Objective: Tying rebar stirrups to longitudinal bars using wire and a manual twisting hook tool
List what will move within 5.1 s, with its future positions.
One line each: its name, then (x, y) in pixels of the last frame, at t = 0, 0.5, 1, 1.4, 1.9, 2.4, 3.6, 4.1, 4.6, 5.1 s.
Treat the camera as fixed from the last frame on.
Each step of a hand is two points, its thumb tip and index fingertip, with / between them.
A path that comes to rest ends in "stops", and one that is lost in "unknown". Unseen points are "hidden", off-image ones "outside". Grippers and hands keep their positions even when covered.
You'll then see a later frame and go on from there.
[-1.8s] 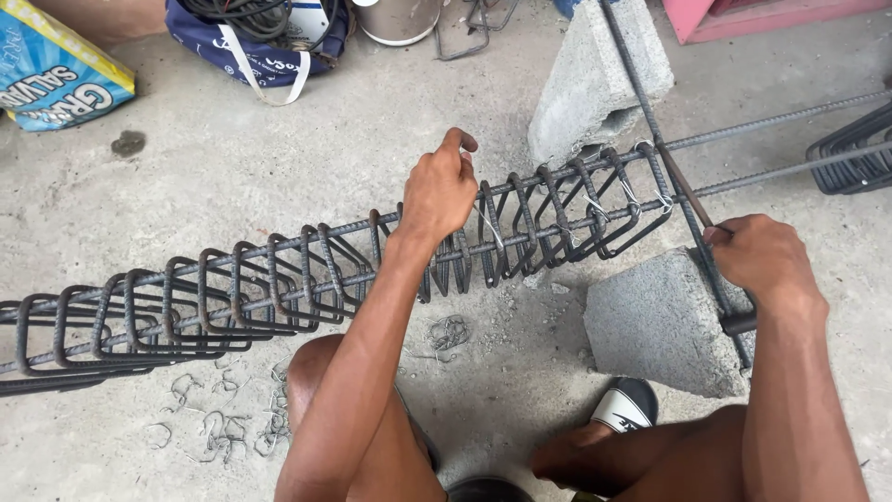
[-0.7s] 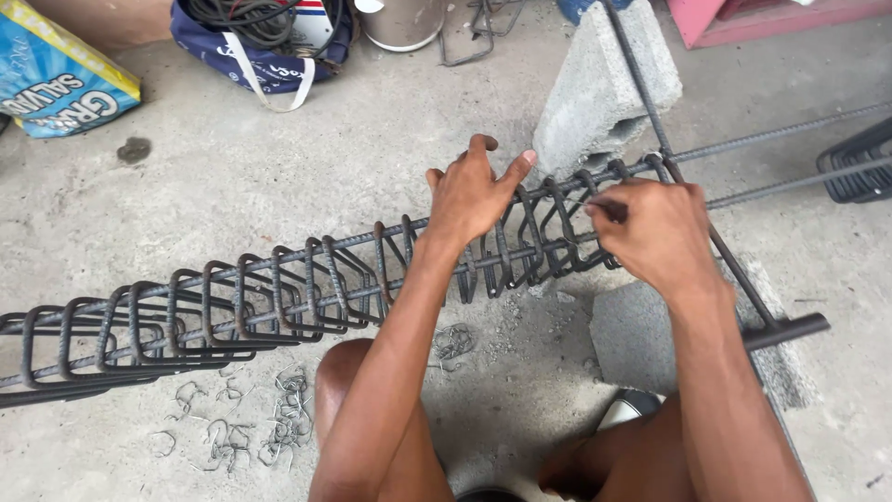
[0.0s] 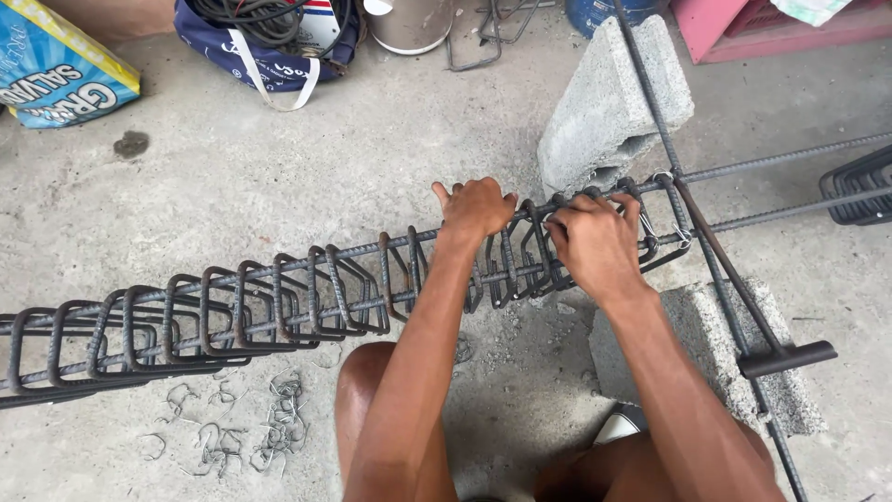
T-handled metal twisting hook: (730, 272) (730, 272) (730, 272) (730, 272) (730, 272) (730, 272) (730, 272) (730, 272) (725, 273) (746, 253)
silver tie wire: (541, 219) (542, 223) (534, 215) (538, 215) (548, 215) (541, 210) (539, 206) (545, 198) stops
left hand: (513, 199)/(493, 206) (511, 196)/(496, 202) (504, 194)/(497, 201) (509, 186)/(513, 185) (534, 193)/(524, 187) (531, 197)/(516, 194) (544, 210)/(531, 209) (536, 205)/(527, 202) (525, 201)/(525, 189) (538, 200)/(529, 191)
right hand: (555, 229)/(556, 228) (557, 237)/(556, 231) (556, 229)/(558, 229) (564, 223)/(557, 216) (561, 223)/(562, 215) (555, 220)/(557, 217) (553, 201)/(551, 198) (671, 220)/(674, 211) (729, 282)/(734, 259) (752, 267)/(752, 273)

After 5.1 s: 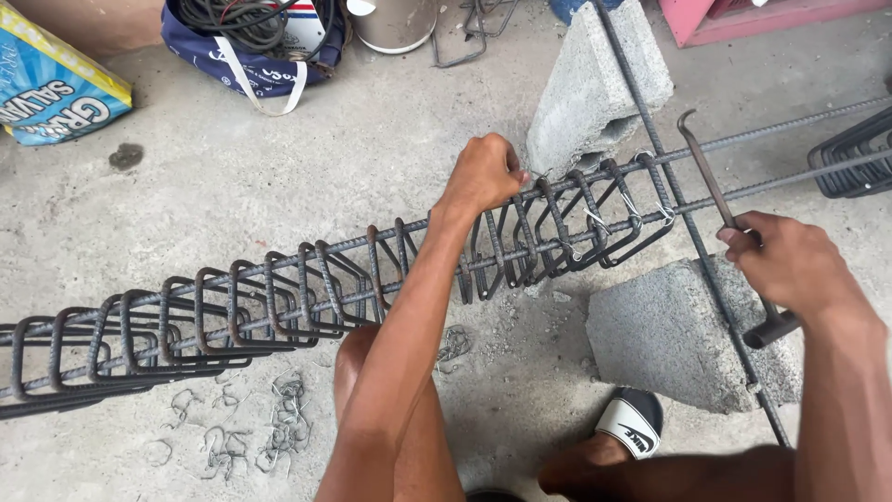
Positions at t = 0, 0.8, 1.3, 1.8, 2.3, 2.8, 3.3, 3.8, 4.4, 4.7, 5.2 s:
T-handled metal twisting hook: (730, 223) (575, 268) (577, 263) (600, 260) (605, 271) (607, 273) (610, 274) (604, 285) (609, 277) (639, 254) (630, 260)
left hand: (526, 184)/(517, 175) (527, 177)/(518, 177) (528, 177)/(520, 176) (528, 182)/(524, 173) (529, 182)/(525, 174) (525, 180)/(523, 177) (516, 181)/(519, 176) (514, 176)/(519, 175) (506, 188)/(518, 185) (538, 210)/(516, 192) (526, 201)/(521, 199)
right hand: (736, 236)/(738, 243) (615, 301)/(586, 270) (607, 287)/(590, 261) (658, 300)/(592, 232) (669, 332)/(625, 255) (653, 313)/(630, 263) (645, 316)/(622, 275) (635, 323)/(606, 314) (640, 305)/(615, 327) (665, 286)/(639, 303) (654, 290)/(631, 304)

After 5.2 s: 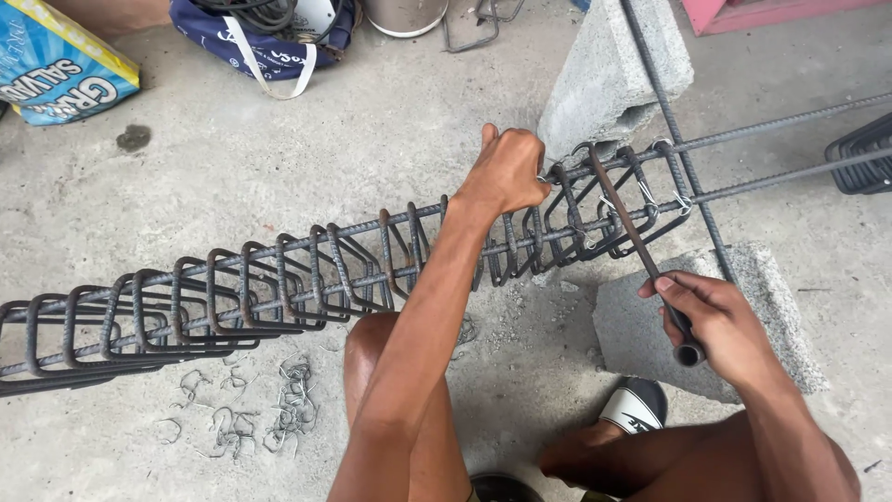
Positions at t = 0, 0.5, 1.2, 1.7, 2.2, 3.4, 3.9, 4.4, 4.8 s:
T-handled metal twisting hook: (643, 251) (629, 247) (560, 259) (541, 266) (536, 267) (562, 251) (558, 245) stops
silver tie wire: (546, 176) (546, 173) (529, 178) (529, 178) (529, 178) (527, 171) (524, 167) (536, 172) (536, 172)
left hand: (535, 190)/(529, 187) (558, 186)/(532, 180) (500, 150)/(489, 158) (489, 153)/(483, 156) (500, 149)/(493, 155) (516, 182)/(520, 169) (512, 180)/(517, 166) (504, 186)/(496, 178) (537, 263)/(501, 183)
right hand: (665, 283)/(640, 297) (649, 285)/(629, 301) (571, 305)/(570, 307) (557, 313)/(559, 319) (552, 320)/(553, 324) (570, 291)/(567, 297) (570, 279)/(566, 293) stops

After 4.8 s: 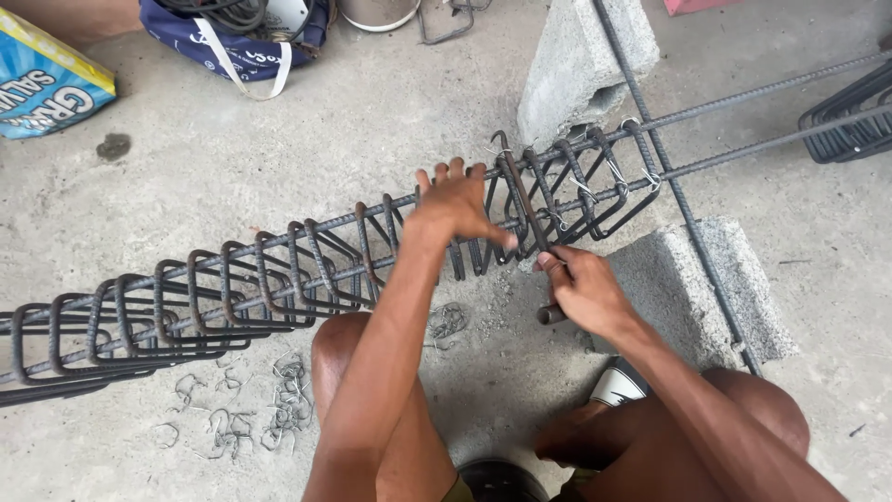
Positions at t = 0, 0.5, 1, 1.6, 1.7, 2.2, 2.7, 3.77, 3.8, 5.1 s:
T-handled metal twisting hook: (537, 227) (536, 226) (541, 226) (538, 224) (538, 224) (532, 233) (656, 197) (724, 248) (723, 247) (708, 254)
silver tie wire: (513, 159) (513, 159) (509, 157) (512, 159) (512, 159) (484, 176) stops
left hand: (517, 249)/(479, 172) (528, 240)/(493, 164) (526, 242)/(510, 162) (521, 240)/(505, 169) (521, 246)/(504, 167) (508, 234)/(476, 148) (519, 246)/(511, 234) (408, 364)/(399, 344) (406, 364)/(398, 345) (546, 323)/(549, 318)
right hand: (545, 262)/(542, 280) (549, 261)/(546, 281) (550, 257)/(548, 283) (552, 257)/(549, 278) (549, 259)/(546, 278) (545, 267)/(542, 281) (669, 239)/(663, 241) (741, 290)/(750, 282) (741, 290)/(750, 280) (582, 288)/(584, 267)

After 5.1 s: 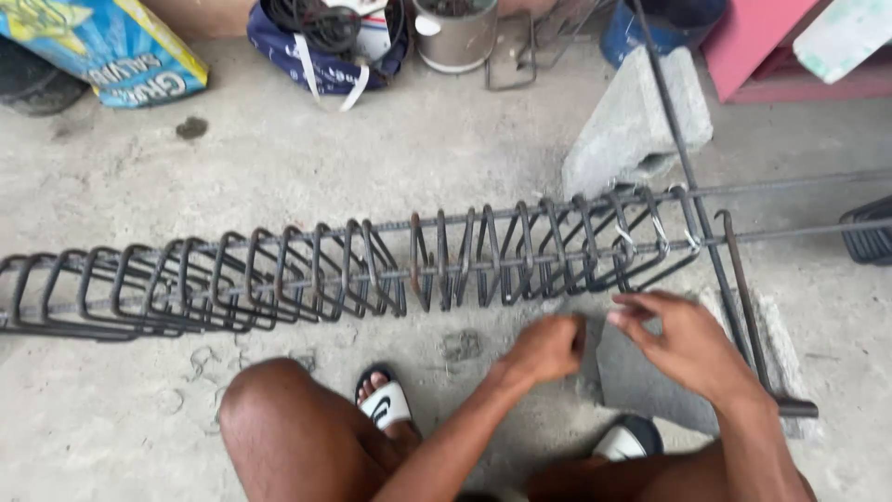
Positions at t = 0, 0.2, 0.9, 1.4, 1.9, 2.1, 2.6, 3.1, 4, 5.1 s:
silver tie wire: hidden (582, 314) (576, 287) (574, 293) (555, 324) (550, 350) (566, 318) (565, 311) (562, 291) (571, 251)
left hand: (570, 355)/(574, 351) (563, 296)/(572, 294) (566, 263)/(577, 289) (562, 275)/(567, 305) (538, 326)/(532, 352) (534, 355)/(525, 373) (545, 312)/(545, 336) (549, 299)/(541, 320) (554, 279)/(558, 288) (553, 242)/(561, 245)
right hand: (615, 321)/(618, 304) (609, 314)/(602, 296) (602, 279)/(588, 284) (580, 308)/(575, 301) (582, 348)/(567, 334) (580, 368)/(567, 363) (588, 320)/(584, 345) (587, 328)/(580, 328) (573, 313)/(567, 322) (581, 274)/(576, 284)

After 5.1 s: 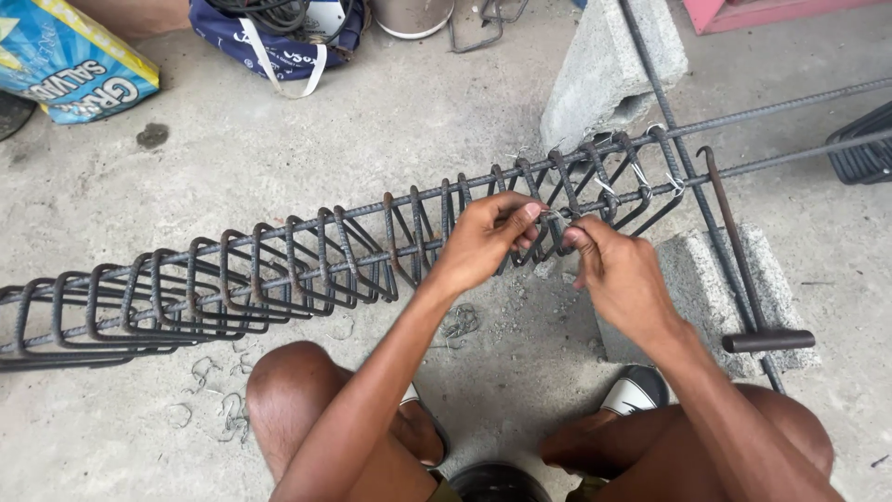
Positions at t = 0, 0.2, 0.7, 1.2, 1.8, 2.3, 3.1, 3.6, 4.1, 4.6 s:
silver tie wire: (555, 215) (551, 217) (548, 229) (549, 238) (562, 226) (556, 217) (533, 215) (534, 215) (528, 216) (523, 225)
left hand: (535, 207)/(544, 209) (529, 199)/(546, 205) (527, 199)/(548, 215) (530, 203)/(548, 222) (548, 217)/(567, 218) (518, 185)/(539, 198) (493, 182)/(516, 199) (495, 192)/(520, 203) (488, 188)/(512, 204) (483, 185)/(504, 203)
right hand: (568, 237)/(564, 248) (562, 236)/(553, 256) (564, 245)/(550, 261) (574, 259)/(567, 261) (571, 228)/(581, 264) (579, 240)/(582, 240) (572, 238)/(558, 235) (564, 227)/(574, 224) (562, 239)/(561, 235) (559, 260)/(538, 249)

